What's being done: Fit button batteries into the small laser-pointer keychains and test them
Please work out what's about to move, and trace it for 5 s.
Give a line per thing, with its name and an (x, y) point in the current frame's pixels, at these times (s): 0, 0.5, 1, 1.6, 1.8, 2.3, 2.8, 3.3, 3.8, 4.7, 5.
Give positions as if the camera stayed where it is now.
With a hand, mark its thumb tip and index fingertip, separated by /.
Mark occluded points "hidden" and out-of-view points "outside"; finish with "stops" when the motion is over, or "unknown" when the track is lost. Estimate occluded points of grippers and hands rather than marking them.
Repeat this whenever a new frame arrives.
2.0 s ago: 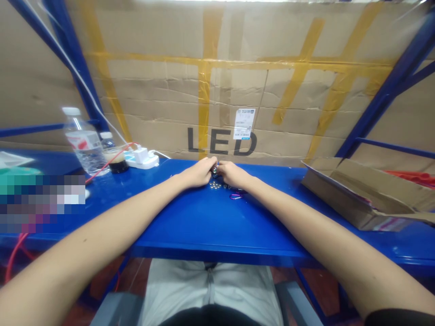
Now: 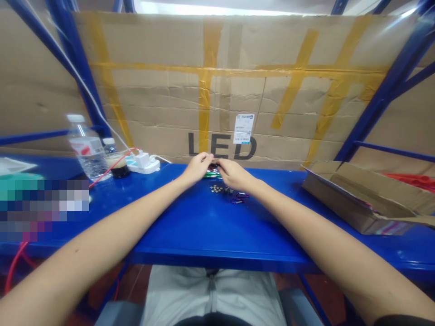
left hand: (212, 155)/(213, 161) (203, 146)/(215, 159) (199, 142)/(213, 155) (197, 142)/(212, 154) (197, 142)/(212, 154) stops

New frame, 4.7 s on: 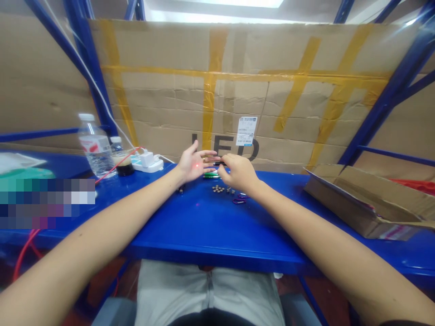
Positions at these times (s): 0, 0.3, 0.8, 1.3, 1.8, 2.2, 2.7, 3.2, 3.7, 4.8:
black laser-pointer keychain: (220, 163) (220, 165) (219, 164) (217, 171) (215, 171) (215, 171) (215, 171) hidden hidden hidden
purple laser-pointer body: hidden hidden hidden hidden hidden (182, 185) (180, 185) (221, 166) (227, 168) (215, 176)
left hand: (198, 140)/(216, 152) (198, 140)/(216, 152) (209, 146)/(217, 157) (212, 177)/(213, 176) (209, 178)/(208, 179) (199, 174)/(197, 174) (183, 194)/(190, 184) (220, 179)/(227, 163) (210, 188)/(211, 190) (206, 187)/(206, 187)
right hand: (221, 166)/(220, 166) (222, 166)/(221, 167) (222, 167)/(219, 166) (226, 177)/(220, 175) (227, 175)/(222, 176) (233, 173)/(228, 174) (230, 171)/(229, 174) (219, 170)/(220, 173) (227, 171)/(227, 170) (217, 180)/(215, 180)

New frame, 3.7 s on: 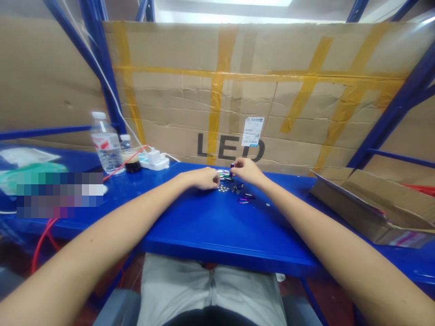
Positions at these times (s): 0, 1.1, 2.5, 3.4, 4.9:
purple laser-pointer body: (232, 168) (220, 175) (226, 166) (227, 165) (224, 174)
left hand: (215, 187)/(216, 189) (210, 186)/(211, 186) (222, 168)/(224, 167) (212, 163)/(224, 156) (214, 186)/(217, 186)
right hand: (232, 170)/(232, 169) (222, 179)/(219, 179) (227, 167)/(223, 166) (228, 166)/(225, 166) (226, 175)/(223, 175)

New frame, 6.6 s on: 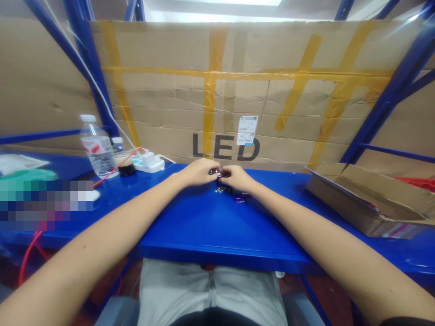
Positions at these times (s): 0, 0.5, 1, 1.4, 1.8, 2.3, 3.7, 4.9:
purple laser-pointer body: (220, 175) (220, 174) (220, 174) (220, 173) (221, 174) (220, 173) (219, 172) (209, 163)
left hand: (217, 175)/(218, 175) (219, 176)/(220, 177) (215, 176)/(220, 178) (211, 182)/(215, 183) (213, 191)/(215, 191) (209, 189)/(210, 190) (216, 175)/(219, 174) (211, 155)/(211, 155)
right hand: (222, 179)/(219, 179) (221, 179)/(219, 179) (222, 179)/(220, 179) (222, 176)/(220, 178) (221, 177)/(221, 178) (221, 178)/(220, 179) (217, 178)/(216, 178) (235, 184)/(229, 187)

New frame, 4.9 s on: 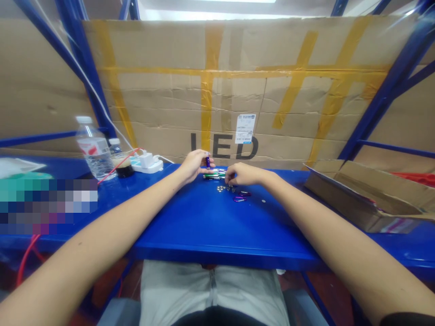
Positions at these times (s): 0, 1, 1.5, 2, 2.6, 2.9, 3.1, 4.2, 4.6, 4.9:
purple laser-pointer body: (207, 163) (220, 165) (220, 164) (222, 167) (223, 167) (224, 166) (225, 166) (212, 171) (211, 173) (215, 173)
end cap with purple carabiner: (230, 185) (228, 169) (227, 168) (230, 172) (230, 170) (231, 169) (232, 171) (232, 172) (222, 176) (224, 175)
left hand: (209, 154)/(210, 154) (221, 167)/(224, 166) (220, 164)/(222, 167) (220, 168)/(224, 170) (222, 167)/(225, 169) (223, 167)/(225, 169) (222, 166)/(225, 166) (211, 175)/(212, 173) (208, 177)/(210, 177) (211, 176)/(214, 177)
right hand: (234, 183)/(228, 186) (227, 161)/(226, 163) (227, 163)/(225, 167) (225, 168)/(232, 173) (227, 168)/(233, 169) (228, 166)/(232, 167) (227, 163)/(233, 167) (240, 180)/(239, 178) (224, 177)/(221, 180) (224, 176)/(220, 181)

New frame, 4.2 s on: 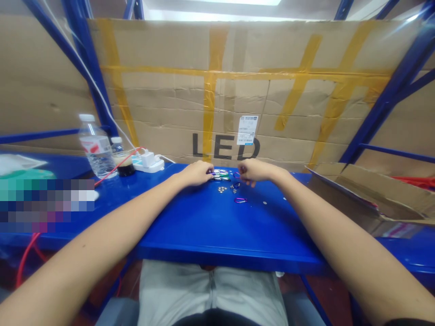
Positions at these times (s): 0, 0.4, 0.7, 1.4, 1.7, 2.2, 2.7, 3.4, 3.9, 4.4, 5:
end cap with purple carabiner: (233, 173) (224, 176) (225, 175) (228, 173) (229, 172) (228, 172) hidden hidden hidden hidden hidden
left hand: (213, 175)/(213, 174) (210, 177)/(212, 177) (213, 177)/(216, 177) (213, 179)/(217, 181) (215, 172)/(217, 170) (220, 161)/(217, 165) (207, 146)/(213, 159) (198, 140)/(215, 153) stops
right hand: (242, 181)/(240, 179) (226, 177)/(222, 181) (225, 177)/(221, 182) (228, 178)/(223, 181) (228, 171)/(225, 172) (222, 171)/(218, 170) (222, 167)/(218, 166) (221, 166)/(212, 162) stops

